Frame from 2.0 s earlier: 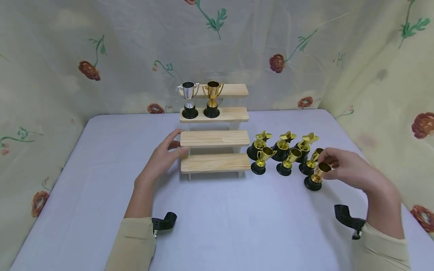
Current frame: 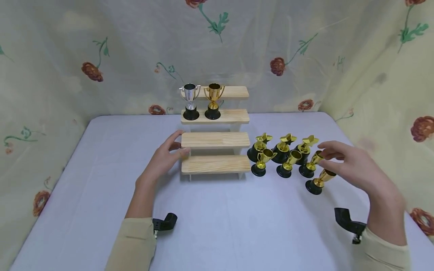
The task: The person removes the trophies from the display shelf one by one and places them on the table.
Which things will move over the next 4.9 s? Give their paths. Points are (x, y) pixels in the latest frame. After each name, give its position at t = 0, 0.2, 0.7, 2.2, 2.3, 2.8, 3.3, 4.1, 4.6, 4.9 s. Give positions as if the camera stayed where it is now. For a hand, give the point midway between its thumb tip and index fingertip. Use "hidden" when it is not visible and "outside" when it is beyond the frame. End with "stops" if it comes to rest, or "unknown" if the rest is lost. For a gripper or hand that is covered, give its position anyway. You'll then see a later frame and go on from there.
gold cup trophy with black base: (214, 102) (214, 102) (214, 102) (214, 102) (214, 102) (214, 102) (214, 102) (212, 105) (218, 108) (221, 111)
right hand: (317, 154) (311, 151) (290, 142) (245, 117) (242, 114) (237, 100) (228, 90) (218, 95) (223, 98) (228, 101)

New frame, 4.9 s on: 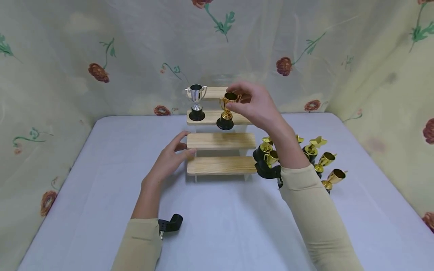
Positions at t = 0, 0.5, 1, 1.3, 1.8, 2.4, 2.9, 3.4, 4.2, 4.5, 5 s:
gold cup trophy with black base: (227, 111) (244, 122) (260, 138) (268, 148) (276, 160) (292, 170) (303, 180) (307, 183) stops
right hand: (234, 101) (249, 111) (263, 128) (271, 138) (279, 150) (293, 161) (303, 170) (308, 173) (311, 174) (309, 173) (299, 163)

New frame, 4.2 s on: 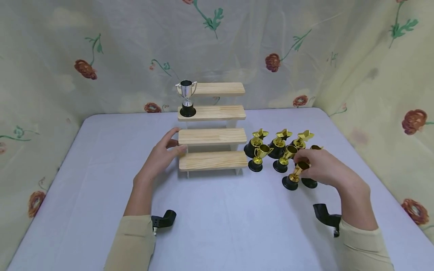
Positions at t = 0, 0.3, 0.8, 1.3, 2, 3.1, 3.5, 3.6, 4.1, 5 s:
right hand: (299, 167) (297, 166) (287, 157) (269, 147) (252, 138) (233, 112) (226, 104) (223, 102) (209, 96) (192, 89)

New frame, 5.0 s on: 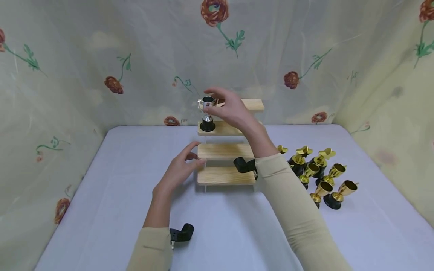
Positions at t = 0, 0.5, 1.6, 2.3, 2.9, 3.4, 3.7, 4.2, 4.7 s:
silver cup trophy with black base: (207, 114) (210, 115) (230, 124) (262, 140) (276, 155) (283, 172) (290, 180) (292, 190) (287, 193)
right hand: (213, 103) (214, 105) (237, 114) (269, 130) (282, 144) (291, 165) (294, 173) (295, 182) (295, 185)

